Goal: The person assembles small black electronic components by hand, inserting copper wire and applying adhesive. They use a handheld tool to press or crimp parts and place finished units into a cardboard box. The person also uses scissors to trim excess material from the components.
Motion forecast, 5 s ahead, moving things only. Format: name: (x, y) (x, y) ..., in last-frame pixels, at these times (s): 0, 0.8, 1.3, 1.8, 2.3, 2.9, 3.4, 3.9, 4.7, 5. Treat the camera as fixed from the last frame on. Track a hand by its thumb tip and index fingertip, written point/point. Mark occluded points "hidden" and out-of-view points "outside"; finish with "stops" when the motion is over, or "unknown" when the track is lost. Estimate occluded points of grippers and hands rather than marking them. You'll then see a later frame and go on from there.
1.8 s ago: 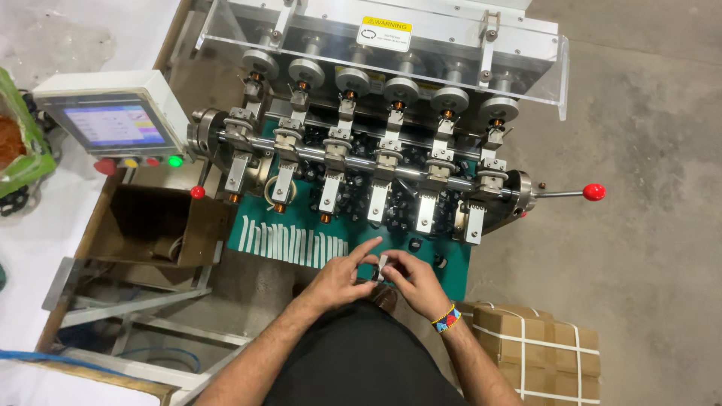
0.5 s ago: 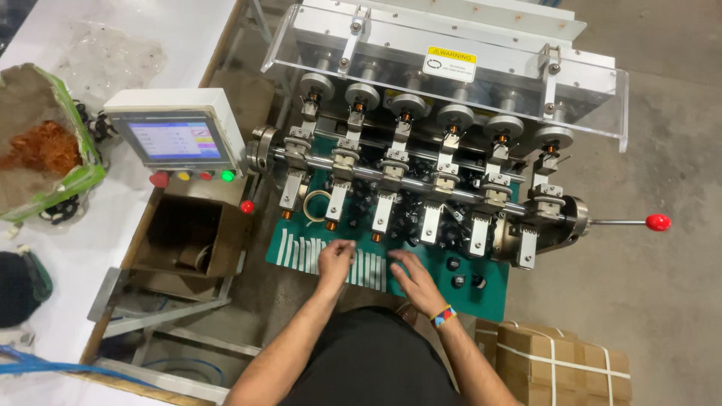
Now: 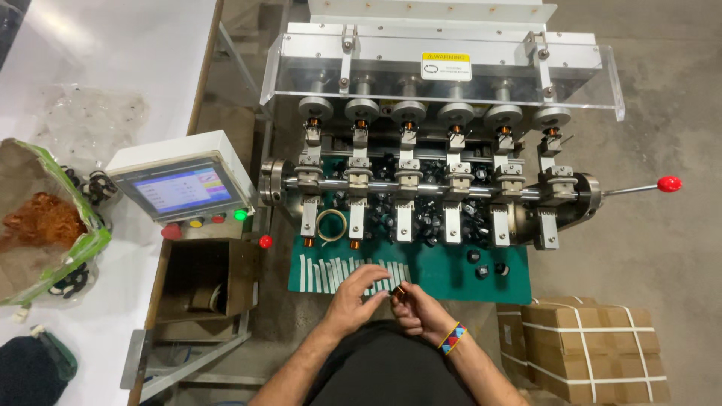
black bobbin with copper coil: (398, 293) (444, 272) (456, 275) (391, 292) (402, 285) (412, 293) (440, 292) (447, 303) (470, 273) (470, 273)
white tape strip: (407, 273) (407, 273) (407, 273) (410, 281) (409, 308) (422, 301) (450, 291) (455, 300) hidden hidden
left hand: (388, 295)/(390, 276) (442, 282)/(441, 263) (450, 284)/(444, 270) (397, 298)/(386, 284) (400, 300)/(402, 271) (403, 292)/(412, 286) (443, 307)/(444, 259) (450, 295)/(444, 297) (358, 254)/(359, 250) (353, 275)/(352, 261)
right hand: (404, 281)/(398, 302) (457, 300)/(452, 313) (455, 312)/(458, 329) (401, 263)/(400, 252) (405, 289)/(405, 277) (432, 300)/(434, 295) (454, 287)/(450, 279) (461, 309)/(457, 293) (376, 263)/(370, 250) (363, 248)/(356, 269)

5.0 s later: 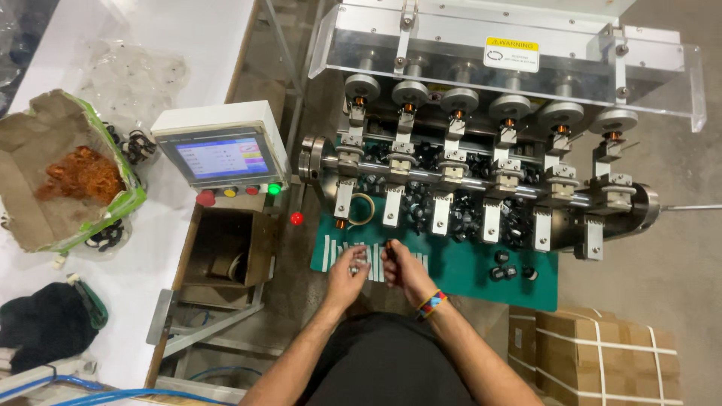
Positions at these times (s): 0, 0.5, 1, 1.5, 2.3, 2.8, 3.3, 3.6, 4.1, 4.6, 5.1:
black bobbin with copper coil: (389, 245) (423, 265) (460, 264) (422, 271) (423, 278) (411, 263) (450, 270) (456, 270) (460, 287) (421, 282) (468, 284)
white tape strip: (425, 265) (425, 265) (425, 265) (425, 265) (420, 302) (412, 264) (454, 286) (457, 278) (451, 288) hidden hidden
left hand: (380, 262)/(380, 249) (419, 275)/(423, 258) (454, 275)/(453, 257) (419, 280)/(414, 264) (412, 294)/(422, 270) (413, 275)/(416, 254) (444, 278)/(450, 257) (449, 278)/(447, 262) (450, 292)/(453, 267) (418, 296)/(421, 249) (362, 216)/(348, 201)
right hand: (392, 236)/(383, 256) (440, 285)/(428, 304) (467, 287)/(469, 297) (432, 287)/(429, 283) (421, 284)/(424, 270) (443, 292)/(437, 297) (467, 280)/(459, 286) (481, 286)/(478, 286) (474, 277)/(473, 266) (435, 283)/(433, 273) (461, 275)/(468, 270)

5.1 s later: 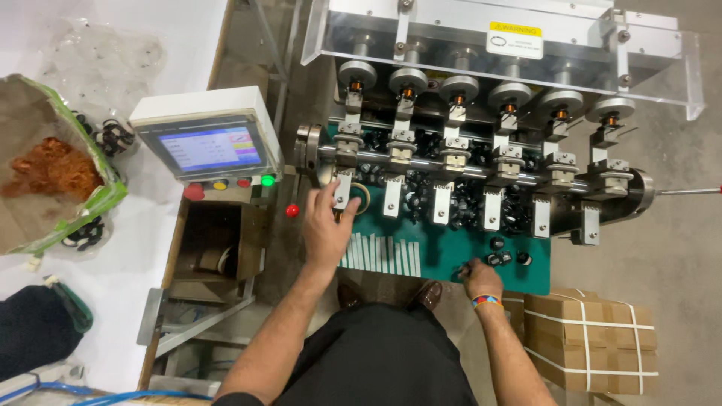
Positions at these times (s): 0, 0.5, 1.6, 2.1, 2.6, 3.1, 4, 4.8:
black bobbin with copper coil: (464, 271) (481, 256) stops
black bobbin with copper coil: (337, 214) (341, 215) (440, 286) (434, 260) (389, 277) (415, 272) (430, 277) (506, 274)
white tape strip: (416, 259) (416, 259) (416, 259) (416, 259) (417, 260) (419, 300) (435, 277) hidden
left hand: (360, 206)/(345, 192) (335, 223)/(336, 224) (437, 286)/(441, 269) (434, 270)/(428, 252) (393, 287)/(384, 268) (408, 288)/(417, 267) (425, 290)/(434, 251) (431, 234)/(411, 195)
right hand: (457, 262)/(464, 257) (350, 235)/(351, 222) (456, 269)/(453, 275) (437, 289)/(431, 301) (409, 243)/(409, 238) (418, 277)/(418, 264) (451, 273)/(452, 260) (497, 274)/(507, 269)

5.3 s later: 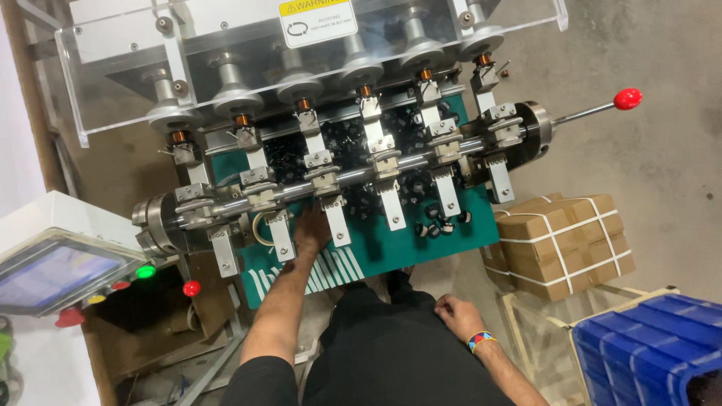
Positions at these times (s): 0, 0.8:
left hand: (334, 220)/(328, 205) (356, 252)/(371, 265)
right hand: (432, 304)/(435, 300) (382, 259)/(383, 241)

